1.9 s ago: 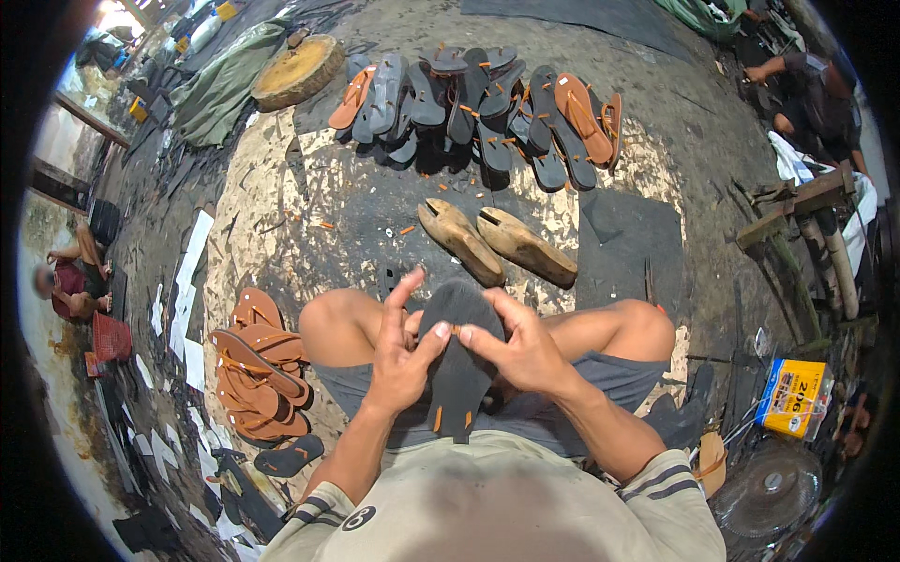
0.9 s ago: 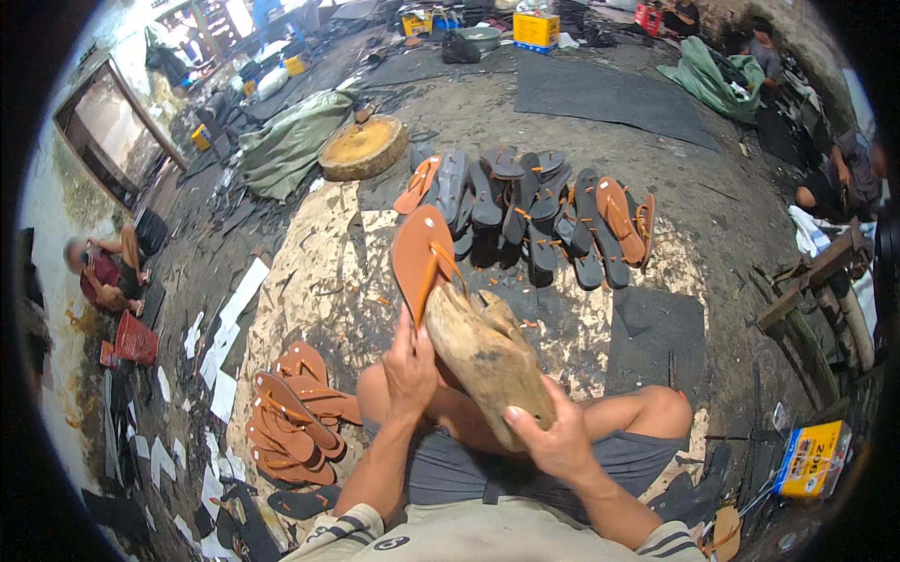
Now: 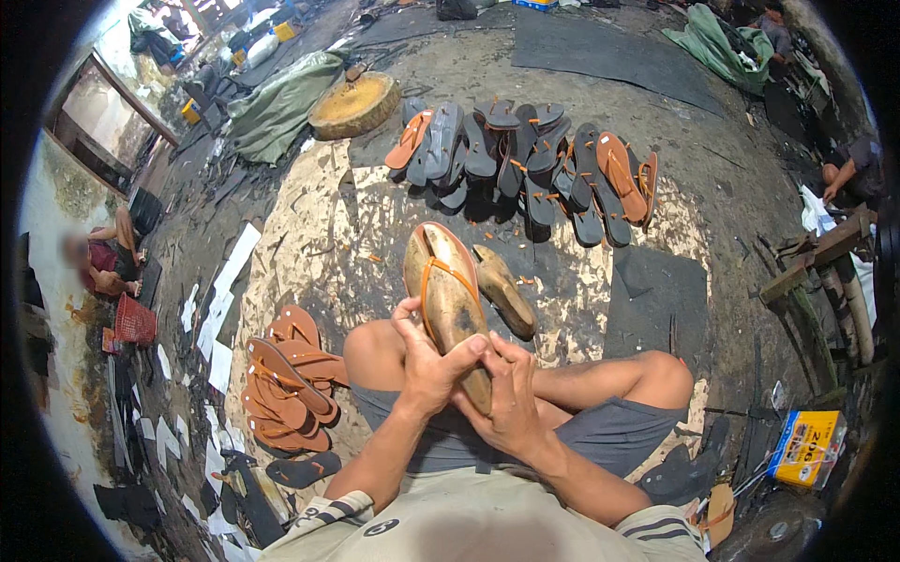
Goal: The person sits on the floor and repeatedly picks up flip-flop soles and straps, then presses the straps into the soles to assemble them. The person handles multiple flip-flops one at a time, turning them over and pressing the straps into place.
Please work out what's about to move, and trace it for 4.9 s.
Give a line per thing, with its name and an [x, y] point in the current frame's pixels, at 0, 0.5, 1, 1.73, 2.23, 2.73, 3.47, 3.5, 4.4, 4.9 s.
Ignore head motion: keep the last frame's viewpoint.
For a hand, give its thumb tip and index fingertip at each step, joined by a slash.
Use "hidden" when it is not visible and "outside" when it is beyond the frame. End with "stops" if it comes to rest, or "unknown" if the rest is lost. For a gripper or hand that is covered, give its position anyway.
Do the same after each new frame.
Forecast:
wooden shoe last: [453, 309] [446, 423] [427, 366] [392, 334] [376, 317] [551, 284] stops
orange flip-flop with black sole: [453, 281] [468, 418] [444, 329] [456, 286] [294, 300] [259, 426] stops
orange flip-flop with black sole: [609, 208] [609, 208] [609, 208] [609, 208] [611, 210] [612, 211] [485, 324] [485, 332] [501, 322] [393, 282]
left hand: [471, 338]/[421, 298] [424, 469]/[419, 401] [386, 392]/[434, 287] [487, 389]/[433, 302] [281, 310]/[308, 278] [205, 387]/[194, 389] [477, 294]/[470, 260] [482, 308]/[477, 274] [503, 377]/[463, 308] [402, 311]/[404, 292]
right hand: [459, 399]/[482, 341] [505, 449]/[503, 479] [514, 422]/[454, 398] [478, 365]/[494, 317] [426, 355]/[432, 317] [625, 219]/[625, 236] [512, 407]/[511, 377] [513, 411]/[511, 377] [521, 311]/[519, 297] [512, 310]/[519, 289]

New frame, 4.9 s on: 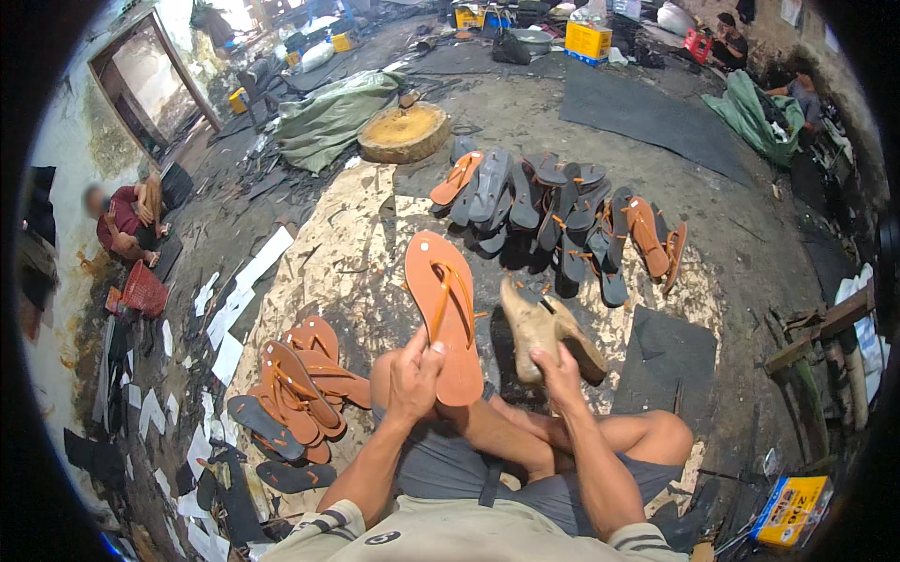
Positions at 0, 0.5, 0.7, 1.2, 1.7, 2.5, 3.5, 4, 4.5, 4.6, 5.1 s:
wooden shoe last: [532, 330] [493, 332] [473, 344] [473, 345] [483, 455] [485, 396] [451, 320] [546, 348] stops
orange flip-flop with black sole: [444, 318] [456, 300] [422, 308] [470, 318] [518, 439] [517, 380] [390, 277] hidden hidden hidden hidden
orange flip-flop with black sole: [609, 281] [609, 281] [609, 281] [609, 281] [609, 281] [609, 281] [609, 281] [608, 270] [571, 260] [515, 319] [517, 451]
left hand: [437, 345]/[439, 327] [448, 344]/[454, 301] [364, 256]/[401, 220] [494, 374]/[440, 324] [457, 471]/[446, 424] [442, 387]/[476, 330] [352, 307]/[383, 289] [220, 398]/[213, 391] [425, 313]/[425, 283] [476, 307]/[469, 272] [508, 441]/[505, 421]
right hand: [535, 358]/[543, 339] [495, 402]/[524, 360] [482, 420]/[517, 373] [474, 424]/[501, 366] [530, 451]/[507, 480] [531, 451]/[483, 413] [448, 374]/[462, 334] [605, 262]/[605, 272] [548, 330]/[554, 311] [504, 398]/[520, 360] [519, 422]/[525, 393]

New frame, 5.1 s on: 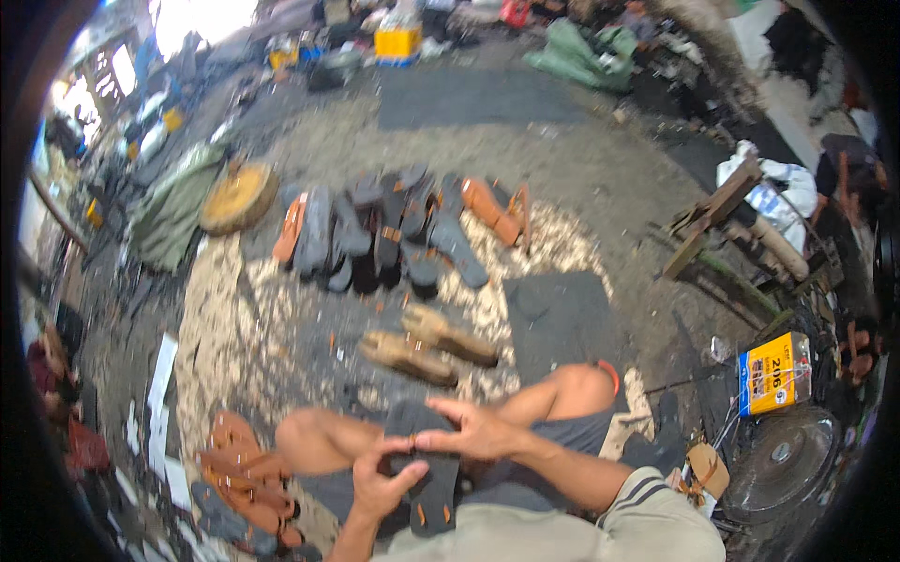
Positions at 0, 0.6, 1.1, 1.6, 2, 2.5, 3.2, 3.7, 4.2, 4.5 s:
wooden shoe last: [450, 336] [450, 336] [400, 379] [346, 396] [348, 382] [387, 482] [352, 425] [329, 406] [312, 392] [418, 332]
orange flip-flop with black sole: [427, 468] [384, 371] [288, 350] [277, 398] [317, 376] [405, 459] [369, 386] [367, 363] [225, 393] [216, 500]
left hand: [421, 459]/[407, 443] [409, 425]/[377, 380] [301, 374]/[300, 359] [261, 349]/[264, 309] [368, 398]/[300, 363] [374, 518]/[349, 460] [336, 442]/[332, 358] [404, 432]/[351, 377] [230, 404]/[250, 380] [180, 497]/[173, 490]
right hand: [420, 439]/[418, 408] [438, 323]/[434, 314] [446, 405]/[443, 379] [393, 453]/[403, 399] [386, 455]/[393, 406] [440, 483]/[452, 510] [439, 448]/[391, 426] [406, 414]/[409, 373] [362, 412]/[363, 374] [433, 327]/[441, 319]

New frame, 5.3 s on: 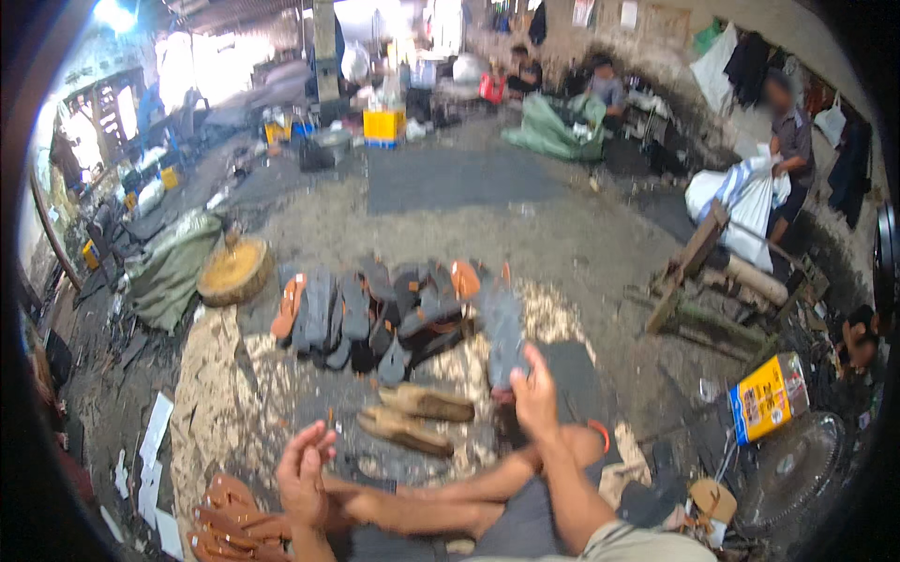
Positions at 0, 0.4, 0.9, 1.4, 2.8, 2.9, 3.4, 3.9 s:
wooden shoe last: [406, 430] [406, 430] [406, 430] [406, 430] [369, 440] [362, 441] [339, 438] [378, 481]
orange flip-flop with black sole: [502, 337] [379, 451] [418, 515] [417, 515] [297, 397] [296, 404] [310, 416] [375, 465]
left hand: [309, 447]/[311, 426] [343, 437]/[325, 411] [407, 517]/[400, 500] [405, 516]/[396, 504] [330, 458]/[311, 438] [298, 440]/[293, 414] [297, 434]/[282, 404] [389, 494]/[354, 464]
right hand: [513, 372]/[517, 356] [423, 503]/[422, 464] [408, 503]/[410, 467] [411, 507]/[402, 471] [400, 491]/[406, 447] [394, 493]/[401, 445] [379, 501]/[385, 458] [404, 462]/[389, 441]

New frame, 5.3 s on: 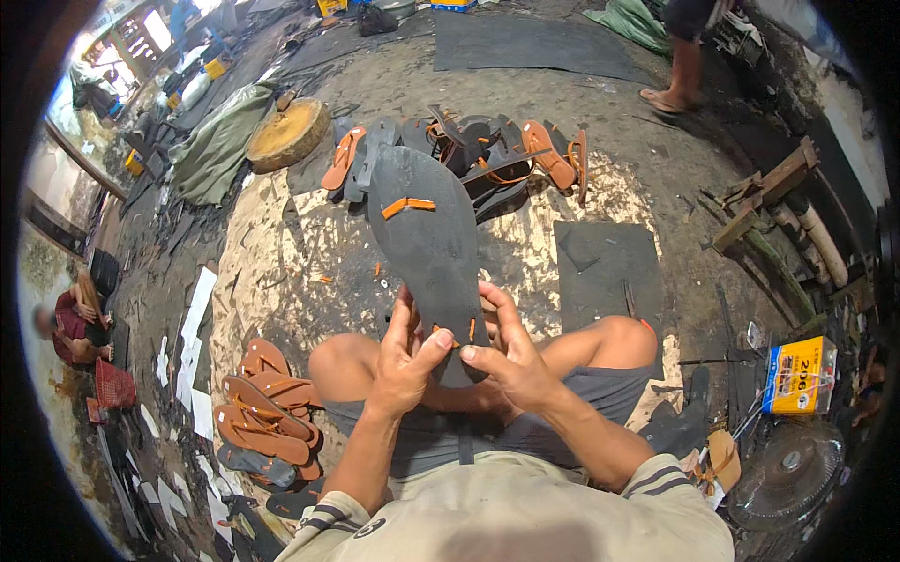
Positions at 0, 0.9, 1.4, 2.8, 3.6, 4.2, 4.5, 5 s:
wooden shoe last: hidden [434, 276] [456, 290] [456, 290] [458, 280] [387, 310] [389, 300] [413, 357]
orange flip-flop with black sole: [430, 253] [222, 357] hidden hidden [244, 443] stops
orange flip-flop with black sole: [579, 164] [579, 164] [581, 162] [436, 361] [339, 264] [319, 295] [350, 281] [410, 349]
left hand: [447, 332]/[420, 281] [205, 336]/[196, 320] unknown
right hand: [470, 346]/[472, 289] [458, 290]/[459, 262] [585, 189]/[593, 193] [434, 331]/[441, 304] [470, 308]/[468, 290] [430, 379]/[446, 318] [424, 380]/[439, 322] [453, 336]/[440, 320]

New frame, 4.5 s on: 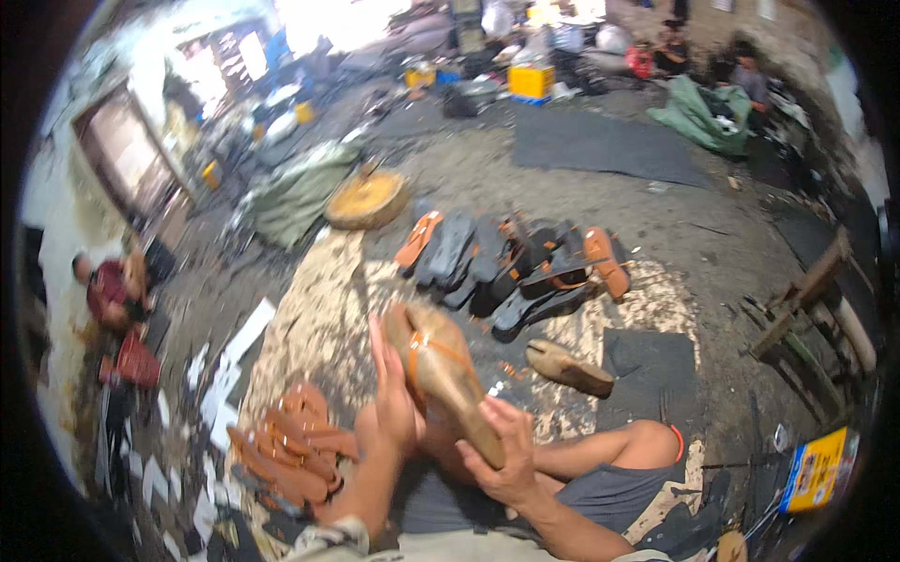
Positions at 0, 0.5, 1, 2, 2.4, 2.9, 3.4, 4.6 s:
wooden shoe last: [444, 379] [454, 432] [442, 443] [489, 452] [460, 452] [481, 407] [501, 361] [503, 374]
orange flip-flop with black sole: [419, 358] [487, 429] [509, 438] [550, 432] [526, 415] [506, 341] [382, 349] hidden
black-soled flip-flop with orange straps: [553, 280] [553, 280] [553, 280] [553, 280] [553, 280] [553, 280] [553, 280] [532, 306]
left hand: [393, 357]/[387, 327] [463, 444]/[443, 407] [463, 460]/[443, 417] [439, 473]/[423, 423] [437, 467]/[427, 392] [494, 404]/[483, 360] [459, 423]/[414, 356] [400, 367]/[402, 344]
right hand: [461, 453]/[485, 406] [494, 420]/[485, 404] [489, 481]/[462, 477] [505, 409]/[478, 429] [511, 432]/[469, 435] [522, 428]/[533, 381] [488, 437]/[526, 379] [530, 371]/[524, 359]

